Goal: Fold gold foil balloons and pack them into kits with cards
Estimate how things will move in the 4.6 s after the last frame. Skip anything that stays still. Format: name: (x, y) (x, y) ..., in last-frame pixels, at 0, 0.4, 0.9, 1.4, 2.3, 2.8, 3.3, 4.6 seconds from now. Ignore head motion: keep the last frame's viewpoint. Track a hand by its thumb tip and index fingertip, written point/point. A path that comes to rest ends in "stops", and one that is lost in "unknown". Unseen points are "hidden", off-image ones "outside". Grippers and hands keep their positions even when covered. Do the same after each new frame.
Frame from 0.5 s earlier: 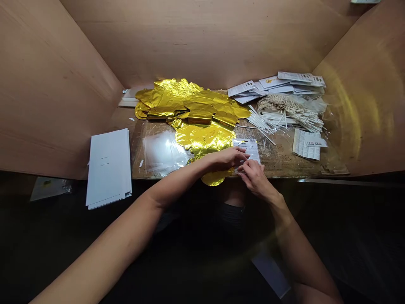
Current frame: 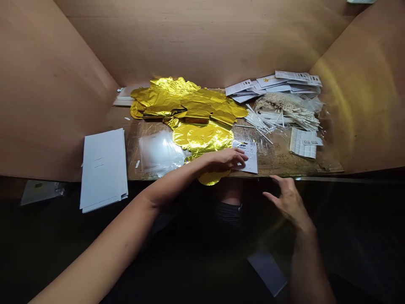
bagged balloon kit: (246, 157) (246, 155) (235, 163) (243, 138) (265, 72) stops
gold foil balloon: (206, 149) (206, 149) (206, 149) (212, 155) (208, 152) (226, 137) (208, 165) (208, 174)
left hand: (236, 165)/(243, 169) (244, 170)/(244, 168) (236, 156)/(242, 155) (210, 169)/(211, 164) (196, 160)/(205, 156) (234, 169)/(235, 148) (200, 183)/(203, 183) (208, 178)/(209, 178)
right hand: (265, 192)/(269, 180) (254, 168)/(257, 172) (245, 167)/(249, 171) unknown

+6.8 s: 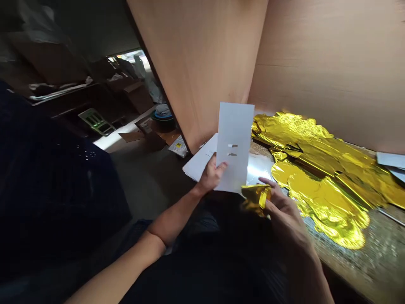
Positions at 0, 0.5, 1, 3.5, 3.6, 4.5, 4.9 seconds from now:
gold foil balloon: (257, 199) (278, 210) hidden hidden hidden hidden hidden
folding white printed card: (234, 149) (296, 177) (321, 266) hidden (327, 244) (304, 254) (298, 266)
clear plastic bag: hidden hidden (263, 174) (252, 169) (253, 153) (314, 218) (313, 221)
left hand: (226, 162)/(227, 154) (280, 202)/(282, 199) (314, 230)/(294, 230) (245, 155)/(238, 157) (250, 153)/(241, 158) (305, 230)/(297, 214) (309, 223)/(296, 217)
right hand: (259, 199)/(255, 194) (287, 203)/(290, 205) (310, 236)/(310, 239) unknown

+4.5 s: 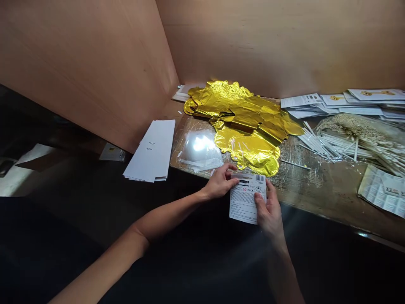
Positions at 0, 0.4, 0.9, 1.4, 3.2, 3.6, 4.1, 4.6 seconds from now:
folding white printed card: (247, 198) (249, 210) (243, 221) (240, 212) (266, 170) (258, 166) (258, 172) (266, 175)
clear plastic bag: (240, 171) (240, 175) (233, 180) (241, 198) (265, 171) (259, 168) (259, 172) (265, 176)
left hand: (241, 181)/(237, 171) (241, 175)/(236, 174) (232, 184)/(226, 189) (234, 191)/(230, 186) (256, 179)/(256, 180) (254, 176)/(257, 178) (249, 180)/(256, 183) (254, 190)/(254, 189)
right hand: (256, 193)/(261, 180) (254, 201)/(251, 187) (244, 207)/(239, 212) (253, 201)/(254, 194) (263, 192)/(259, 191) (257, 192)/(251, 192) (307, 221)/(298, 225) (267, 191)/(270, 195)

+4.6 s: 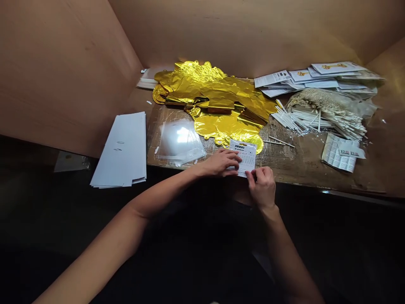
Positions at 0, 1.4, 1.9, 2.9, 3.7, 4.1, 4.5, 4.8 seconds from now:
folding white printed card: (243, 159) (295, 71) stops
clear plastic bag: (243, 160) (295, 71) stops
gold foil balloon: (228, 130) (239, 139) (247, 130) (224, 151) (222, 151) (205, 166) (215, 199) (215, 183)
left hand: (237, 174)/(237, 172) (219, 151)/(227, 145) (232, 125)/(234, 111) (221, 152)/(222, 147) (214, 147)/(214, 149) (216, 169)/(217, 167) (215, 174)/(218, 178) (221, 181)/(219, 163)
right hand: (249, 172)/(251, 176) (254, 154)/(245, 160) (245, 143)/(253, 134) (239, 154)/(240, 157) (232, 153)/(235, 156) (223, 167)/(222, 173) (227, 171)/(226, 173) (235, 165)/(230, 166)

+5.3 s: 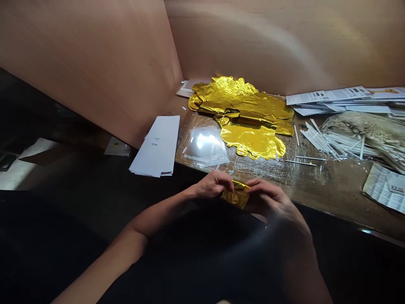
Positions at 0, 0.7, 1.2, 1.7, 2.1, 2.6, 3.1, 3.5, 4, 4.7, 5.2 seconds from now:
gold foil balloon: (236, 194) (238, 187) (230, 176) (204, 170) (227, 184) hidden hidden hidden hidden hidden hidden
folding white printed card: (156, 145) (157, 147) (143, 136) (196, 140) (233, 162) (234, 192) (227, 177) (232, 178) (230, 178) (235, 183) (219, 188)
left hand: (227, 188)/(233, 194) (157, 149)/(146, 142) (138, 140)/(141, 147) (187, 154)/(197, 157) (228, 169)/(230, 168) (234, 169)/(234, 168) (228, 161)/(229, 159) (228, 161)/(227, 158) (226, 163)/(224, 158) (188, 134)/(187, 141) (213, 141)/(212, 149)
right hand: (252, 191)/(247, 190) (245, 190)/(242, 183) (235, 181)/(230, 172) (210, 168)/(214, 174) (240, 166)/(238, 158) (241, 176)/(240, 175) (289, 167)/(289, 169) (250, 166)/(249, 175) (238, 173)/(236, 177) (244, 177)/(240, 177) (225, 175)/(220, 178)

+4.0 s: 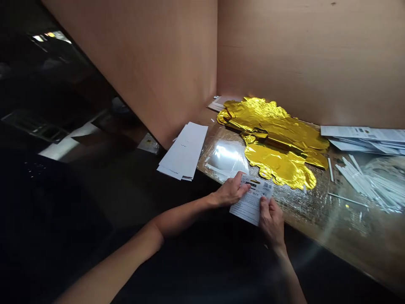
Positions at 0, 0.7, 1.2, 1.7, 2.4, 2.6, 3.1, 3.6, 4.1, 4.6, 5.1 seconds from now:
folding white printed card: (251, 199) (255, 205) (240, 206) (252, 205) (272, 207) (283, 212) (294, 211) (299, 214) (309, 209) (309, 203) (311, 209)
clear plastic bag: (228, 159) (227, 158) (231, 163) (248, 180) (271, 207) (282, 212) (293, 212) (297, 215) (307, 212) (308, 204) (309, 210)
left hand: (249, 182)/(247, 176) (214, 146)/(212, 151) (243, 159)/(237, 165) (250, 192)/(246, 175) (281, 195)/(275, 188) (293, 205)/(288, 197) (294, 227)/(289, 210) (286, 234)/(297, 229) (297, 221)/(297, 219) (296, 210)/(299, 215) (291, 216)/(298, 222)
right hand: (261, 196)/(256, 199) (267, 202)/(261, 200) (248, 194)/(240, 196) (262, 199)/(260, 194) (274, 225)/(264, 234) (281, 230)/(269, 239) (299, 232)/(291, 232) (293, 233)/(282, 232) (303, 232)/(296, 239) (295, 224)/(287, 219) (315, 254)/(323, 244)

